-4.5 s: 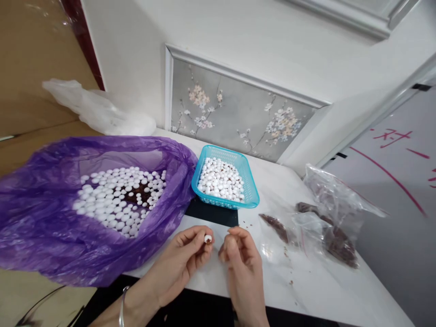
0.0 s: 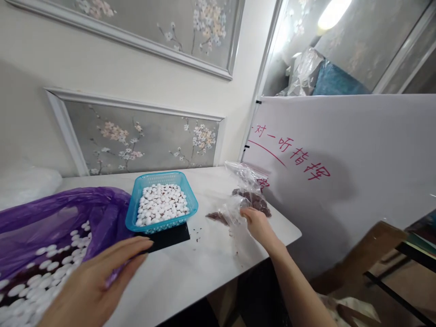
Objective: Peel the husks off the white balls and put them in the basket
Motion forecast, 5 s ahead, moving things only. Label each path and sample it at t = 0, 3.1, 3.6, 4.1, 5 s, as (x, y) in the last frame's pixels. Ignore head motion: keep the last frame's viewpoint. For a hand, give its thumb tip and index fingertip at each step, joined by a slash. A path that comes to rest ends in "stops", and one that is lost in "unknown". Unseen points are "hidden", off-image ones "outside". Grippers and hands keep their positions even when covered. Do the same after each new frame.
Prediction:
small clear plastic bag with a few brown husks: (227, 216) (227, 208) (227, 208) (230, 205) (233, 213)
small heap of brown husk bits: hidden (229, 206) (234, 206) (225, 218) (207, 241)
left hand: (144, 259)/(150, 248) (217, 206)/(223, 203) (220, 202)/(221, 200) (214, 200)/(216, 192) (216, 205)/(220, 195)
right hand: (247, 214)/(239, 216) (232, 190)/(228, 188) (236, 193)/(232, 193) (205, 233)/(204, 234) (221, 213)/(222, 210)

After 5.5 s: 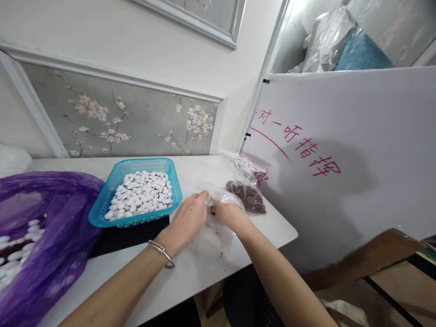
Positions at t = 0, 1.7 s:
left hand: (200, 205)/(209, 194) (209, 208)/(208, 199)

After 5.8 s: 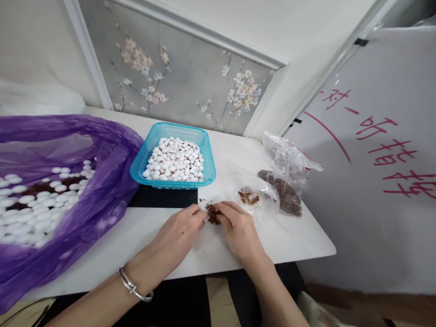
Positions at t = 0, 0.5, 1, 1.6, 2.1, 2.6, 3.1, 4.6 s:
small clear plastic bag with a few brown husks: (252, 197) (252, 197) (251, 180) (248, 191) (251, 188) (251, 187) (247, 188) (256, 196)
left hand: (201, 220)/(210, 227) (220, 202)/(226, 207) (242, 181)/(233, 166) (230, 198)/(234, 176) (231, 195)/(232, 173) (231, 194)/(230, 173) (229, 192)/(230, 173) (228, 197)/(233, 179)
right hand: (224, 214)/(211, 206) (265, 199)/(259, 195) (252, 188)/(244, 188) (256, 201)/(250, 205) (249, 193)/(241, 195) (247, 192)/(241, 196) (252, 191)/(244, 191) (253, 207)/(243, 195)

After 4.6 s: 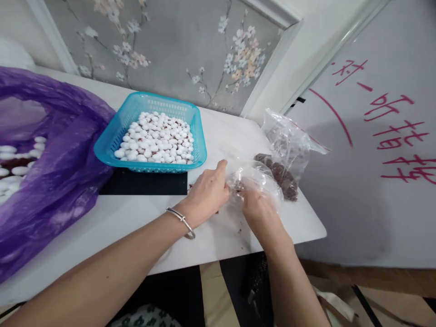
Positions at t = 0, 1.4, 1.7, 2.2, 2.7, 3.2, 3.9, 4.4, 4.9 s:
small clear plastic bag with a few brown husks: (251, 183) (242, 181) (242, 177) (242, 181) (243, 181) (243, 180) (241, 172) stops
right hand: (247, 194)/(236, 182) (228, 213)/(213, 204) (241, 193)/(231, 194) (231, 207)/(215, 204) (253, 207)/(243, 204) (224, 213)/(210, 209) (245, 186)/(237, 185) (236, 181)/(230, 187) (236, 185)/(234, 182)

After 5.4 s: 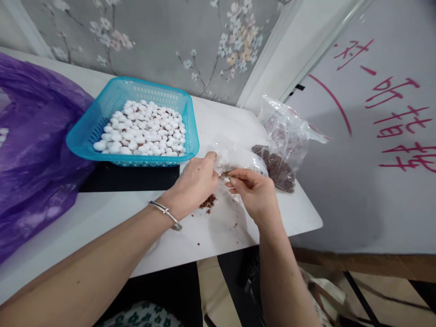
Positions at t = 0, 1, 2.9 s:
small clear plastic bag with a few brown husks: (236, 165) (236, 166) (222, 287)
left hand: (210, 171)/(215, 158) (210, 170)/(215, 154) (231, 309)/outside
right hand: (232, 179)/(228, 176) (243, 178)/(230, 175) (245, 301)/(229, 315)

